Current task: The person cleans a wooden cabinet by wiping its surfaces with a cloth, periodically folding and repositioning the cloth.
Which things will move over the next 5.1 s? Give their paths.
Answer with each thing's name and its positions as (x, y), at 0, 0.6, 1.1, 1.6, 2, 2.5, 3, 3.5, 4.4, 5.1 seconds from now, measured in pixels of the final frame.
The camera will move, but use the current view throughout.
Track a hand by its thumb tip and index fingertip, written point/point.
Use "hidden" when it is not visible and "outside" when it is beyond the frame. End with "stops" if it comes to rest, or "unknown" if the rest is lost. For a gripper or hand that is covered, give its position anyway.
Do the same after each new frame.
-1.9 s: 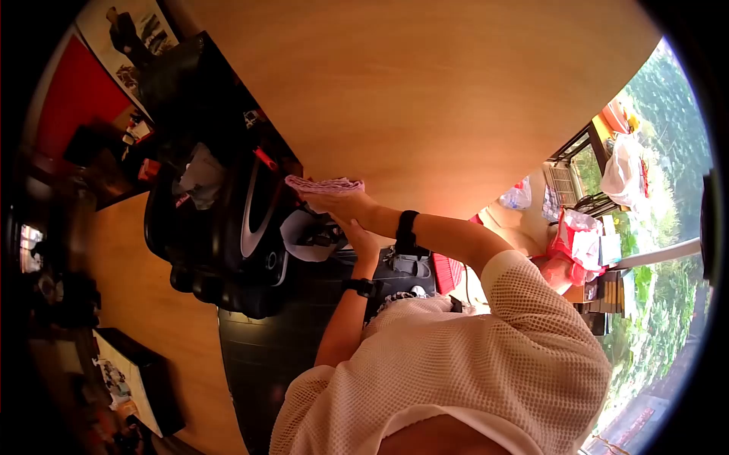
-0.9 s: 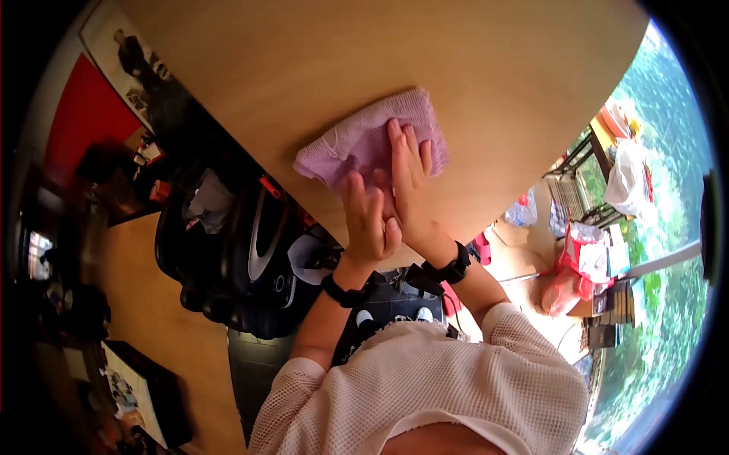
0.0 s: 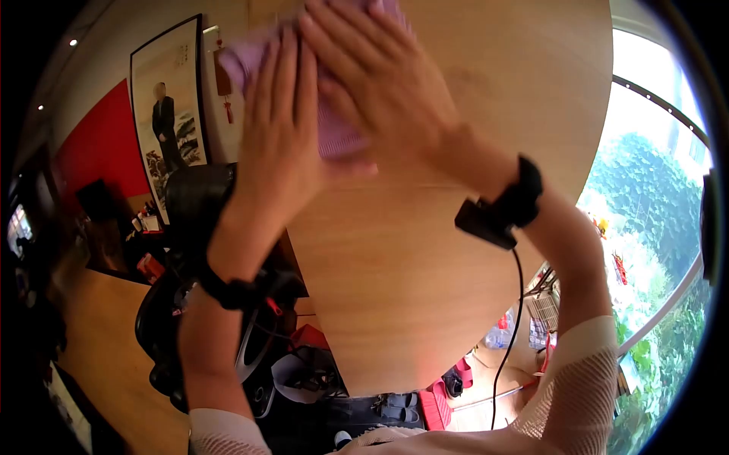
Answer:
pink cleaning cloth: (316, 68) (359, 20) (518, 4) (583, 126) (537, 193) (517, 113) (483, 266) (547, 215) (443, 178) (430, 228)
left hand: (377, 147)/(307, 41) (392, 114)/(356, 1) (555, 43)/outside (586, 197)/(587, 130) (521, 271)/(529, 205) (529, 199)/(513, 120) (485, 312)/(476, 275) (545, 269)/(540, 224) (457, 259)/(432, 198) (398, 261)/(366, 194)
right hand: (325, 77)/(312, 17) (370, 39)/outside outside (584, 138)/(592, 104) (530, 218)/(544, 184) (504, 153)/(519, 102) (477, 282)/(487, 255) (544, 225)/(562, 199) (434, 207)/(462, 168) (359, 220)/(382, 169)

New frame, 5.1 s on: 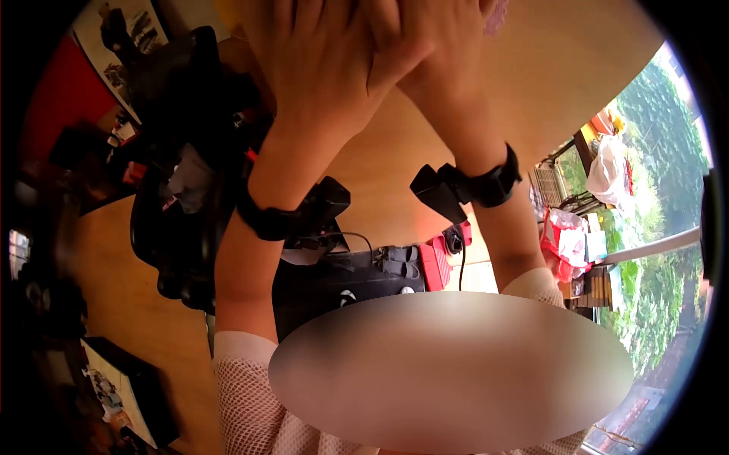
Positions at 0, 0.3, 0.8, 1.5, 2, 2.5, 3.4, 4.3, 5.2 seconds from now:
pink cleaning cloth: (492, 14) (378, 144) outside (373, 177) (411, 158) (477, 137) (476, 190) (485, 186) (347, 199)
left hand: (435, 57)/outside (391, 195)/(364, 145) (351, 89)/outside (390, 214)/(369, 185) (419, 200)/(403, 167) (478, 190)/(467, 155) (480, 222)/(474, 196) (487, 221)/(476, 192) (369, 231)/(339, 201)
right hand: outside (358, 165)/(374, 133) (287, 20)/outside (367, 195)/(365, 175) (400, 177)/(403, 154) (463, 161)/(474, 135) (464, 204)/(473, 186) (466, 200)/(479, 180) (342, 220)/(327, 200)

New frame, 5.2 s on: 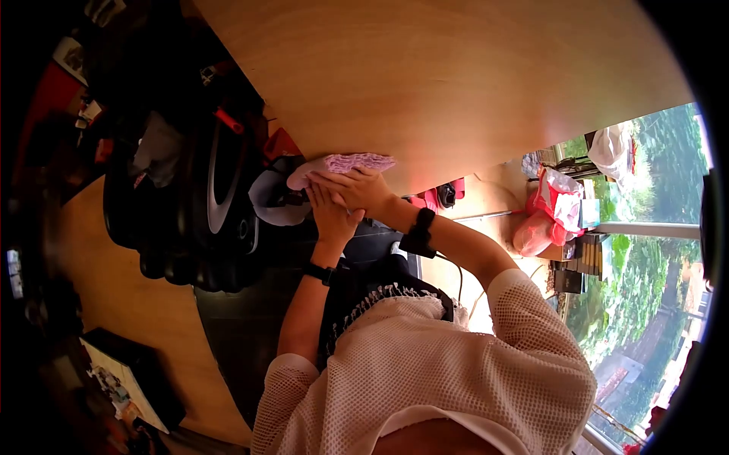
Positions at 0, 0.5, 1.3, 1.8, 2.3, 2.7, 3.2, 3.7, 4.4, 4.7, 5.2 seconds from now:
pink cleaning cloth: (339, 169) (345, 122) (355, 165) (365, 176) (408, 243) (433, 257) (433, 256) (417, 255) (377, 181) (372, 176) (383, 167)
left hand: (369, 210)/(329, 171) (396, 219)/(352, 141) (359, 208)/(347, 186) (334, 185)/(331, 173) (370, 221)/(372, 207) (420, 247)/(424, 228) (416, 248)/(410, 234) (384, 256)/(388, 233) (344, 174)/(331, 163) (338, 175)/(326, 185) (367, 176)/(369, 176)
right hand: (334, 194)/(314, 173) (341, 174)/(313, 139) (366, 194)/(356, 167) (395, 173)/(393, 155) (440, 201)/(439, 197) (461, 201)/(454, 206) (459, 237)/(456, 226) (438, 242)/(433, 231) (413, 162)/(421, 157) (408, 164)/(414, 163) (420, 172)/(422, 163)

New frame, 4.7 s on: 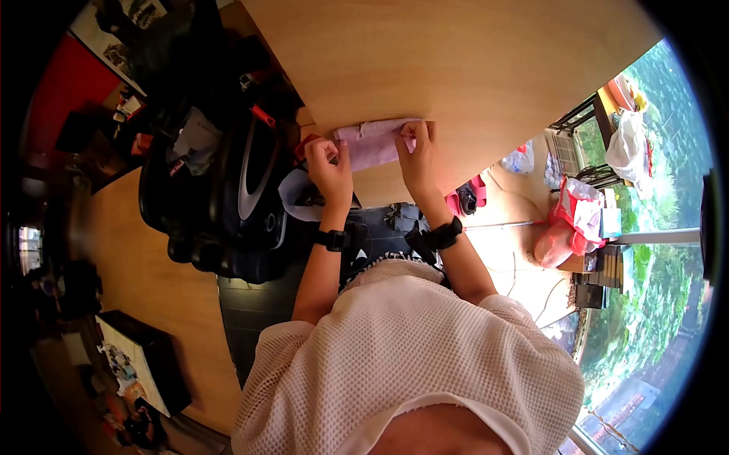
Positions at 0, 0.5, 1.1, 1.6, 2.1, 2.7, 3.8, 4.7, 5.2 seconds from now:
pink cleaning cloth: (372, 143) (384, 139) (384, 124) (384, 158) (430, 120) (471, 148) (469, 147) (427, 93) (384, 103)
left hand: (345, 143)/(336, 150) (372, 150)/(375, 151) (370, 131)/(366, 136) (377, 157)/(371, 158) (412, 127)/(409, 130) (465, 153)/(462, 149) (461, 145)/(456, 145) (403, 99)/(400, 101) (357, 109)/(358, 115)
right hand: (403, 135)/(407, 132) (412, 141)/(413, 131) (392, 121)/(381, 131) (394, 152)/(390, 156) (441, 116)/(433, 123) (477, 147)/(477, 152) (463, 148)/(470, 142) (404, 108)/(419, 76) (366, 120)/(368, 88)

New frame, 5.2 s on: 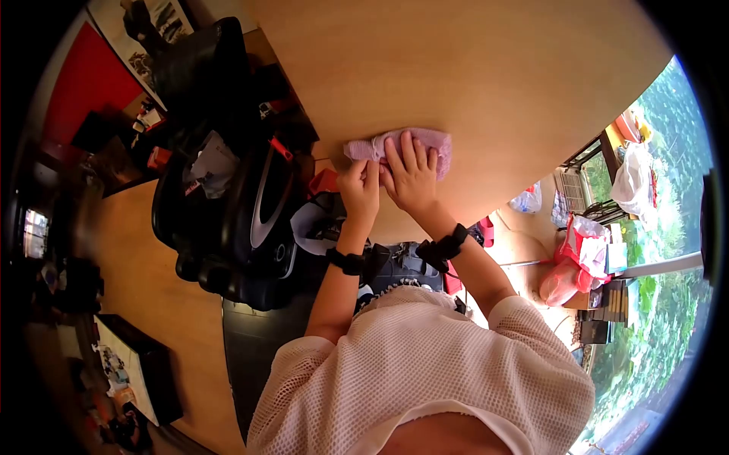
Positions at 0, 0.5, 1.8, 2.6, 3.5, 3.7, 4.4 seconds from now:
pink cleaning cloth: (399, 151) (374, 111) (399, 214) (419, 252) (477, 271) (485, 250) (528, 105)
left hand: (374, 157)/(374, 162) (340, 119)/(343, 124) (373, 220)/(368, 200) (401, 255)/(405, 245) (463, 280)/(469, 269) (470, 251)/(473, 237) (491, 96)/(477, 68)
right hand: (381, 167)/(385, 137) (354, 131)/(352, 89) (427, 201)/(426, 187) (447, 244)/(443, 236) (498, 258)/(493, 253) (506, 240)/(505, 235) (556, 98)/(563, 77)

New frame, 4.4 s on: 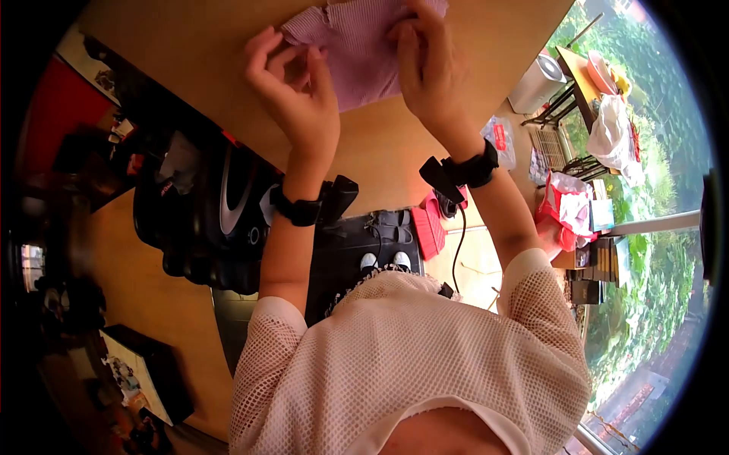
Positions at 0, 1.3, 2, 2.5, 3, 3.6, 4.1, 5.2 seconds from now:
pink cleaning cloth: (361, 48) outside outside outside outside hidden hidden (369, 24)
left hand: (321, 53)/(285, 36) outside (496, 25)/outside (536, 13)/outside (484, 9)/outside unknown
right hand: (405, 29)/(401, 3) outside (505, 13)/outside (549, 7)/outside (495, 2)/outside unknown

